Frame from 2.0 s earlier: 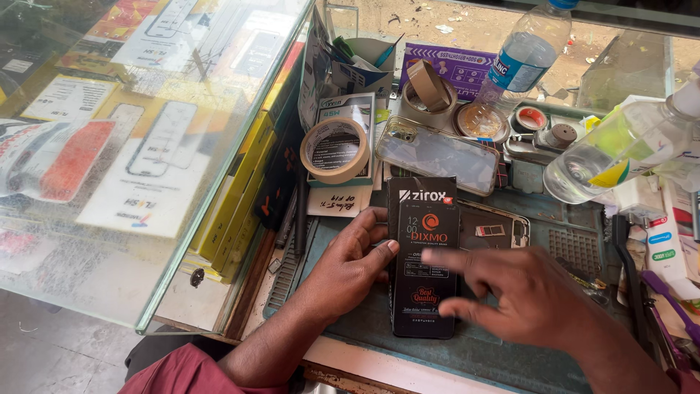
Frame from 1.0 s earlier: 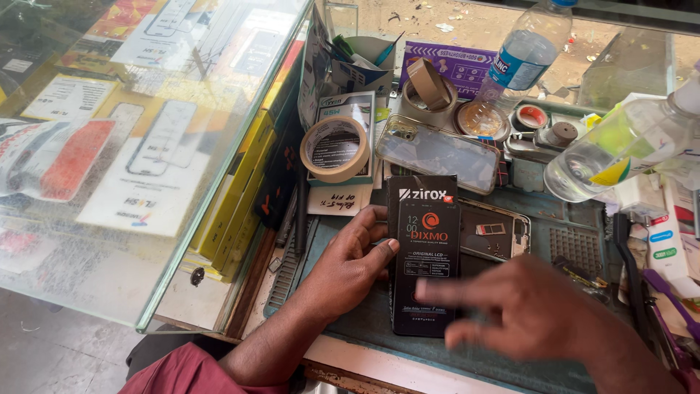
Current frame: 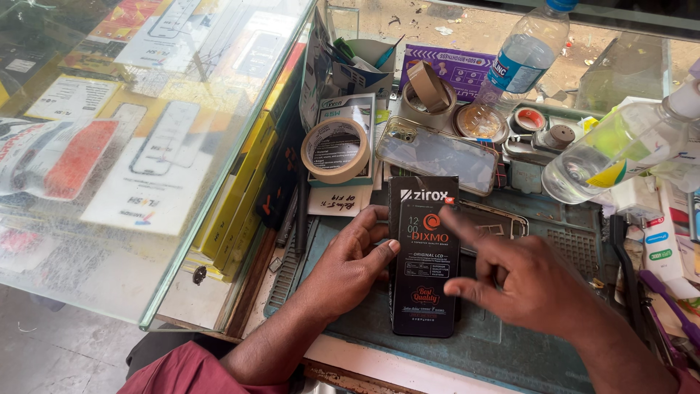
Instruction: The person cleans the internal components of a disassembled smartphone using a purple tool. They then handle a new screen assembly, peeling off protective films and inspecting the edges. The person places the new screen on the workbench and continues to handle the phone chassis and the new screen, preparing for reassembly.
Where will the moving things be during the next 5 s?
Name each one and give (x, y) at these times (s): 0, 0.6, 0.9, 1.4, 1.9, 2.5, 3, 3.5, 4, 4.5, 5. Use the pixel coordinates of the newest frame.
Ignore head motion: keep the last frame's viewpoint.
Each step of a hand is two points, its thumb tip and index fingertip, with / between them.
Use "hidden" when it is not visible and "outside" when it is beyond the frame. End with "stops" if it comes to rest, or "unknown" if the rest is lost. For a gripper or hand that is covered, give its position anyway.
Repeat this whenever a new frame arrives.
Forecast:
black DIXMO phone screen assembly: (424, 257) (425, 257) (427, 259) (427, 258) (427, 257) (427, 258) (427, 258) (445, 248) (443, 247) (436, 253) (441, 261)
left hand: (397, 242)/(401, 217) (396, 242)/(399, 218) (397, 242)/(402, 217) (398, 241)/(403, 217) (397, 242)/(402, 218) (398, 244)/(402, 219) (396, 246)/(398, 219) (450, 296)/(397, 192) (467, 316)/(391, 198) (459, 301)/(386, 185) (461, 315)/(398, 191)
right hand: (453, 297)/(441, 221) (456, 312)/(430, 250) (457, 363)/(425, 318) (456, 329)/(424, 274) (453, 303)/(435, 244) (461, 253)/(468, 230) (453, 274)/(448, 242) (464, 261)/(455, 240) (476, 257)/(452, 227) (471, 267)/(443, 248) (477, 264)/(459, 277)

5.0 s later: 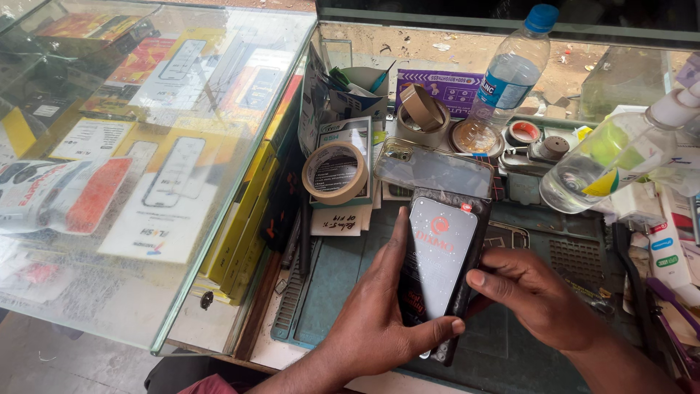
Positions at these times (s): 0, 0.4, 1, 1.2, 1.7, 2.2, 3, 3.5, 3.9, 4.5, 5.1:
black DIXMO phone screen assembly: (440, 276) (438, 278) (443, 282) (442, 281) (442, 280) (442, 281) (439, 268) (427, 269) stops
left hand: (459, 329)/(392, 210) (457, 332)/(401, 216) (461, 334)/(404, 215) (466, 332)/(406, 215) (465, 333)/(406, 214) (465, 334)/(402, 214) (454, 306)/(385, 213) (399, 261)/(404, 243) (395, 261)/(397, 229) stops
right hand: (476, 278)/(461, 291) (469, 283)/(473, 300) (469, 289)/(457, 292) (468, 289)/(454, 290) (467, 289)/(454, 289) (469, 290)/(456, 293) (463, 282)/(448, 260) (465, 270)/(472, 237) (452, 362)/(422, 328) (458, 287)/(452, 219) (452, 324)/(429, 266)

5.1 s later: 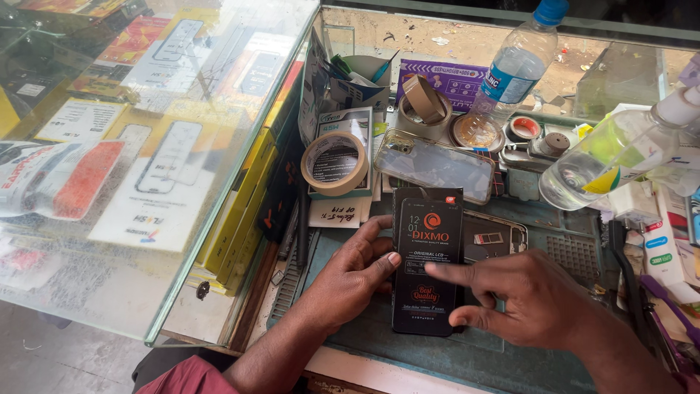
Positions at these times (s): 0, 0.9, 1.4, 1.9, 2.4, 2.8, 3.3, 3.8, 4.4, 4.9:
black DIXMO phone screen assembly: (427, 263) (427, 262) (428, 263) (428, 263) (425, 264) (426, 264) (426, 263) (435, 270) (446, 315) (441, 318)
left hand: (397, 252)/(400, 221) (396, 254)/(398, 221) (396, 253)/(399, 221) (398, 253)/(401, 222) (397, 254)/(402, 222) (397, 254)/(403, 222) (397, 255)/(398, 221) (401, 266)/(400, 233) (401, 358)/(402, 316) (389, 343)/(376, 333)
right hand: (453, 316)/(431, 258) (454, 296)/(446, 233) (449, 327)/(423, 262) (430, 296)/(445, 206) (431, 318)/(432, 220) (439, 330)/(416, 266) (482, 239)/(489, 227) (461, 267)/(469, 250) (464, 315)/(450, 270) (461, 316)/(446, 270)

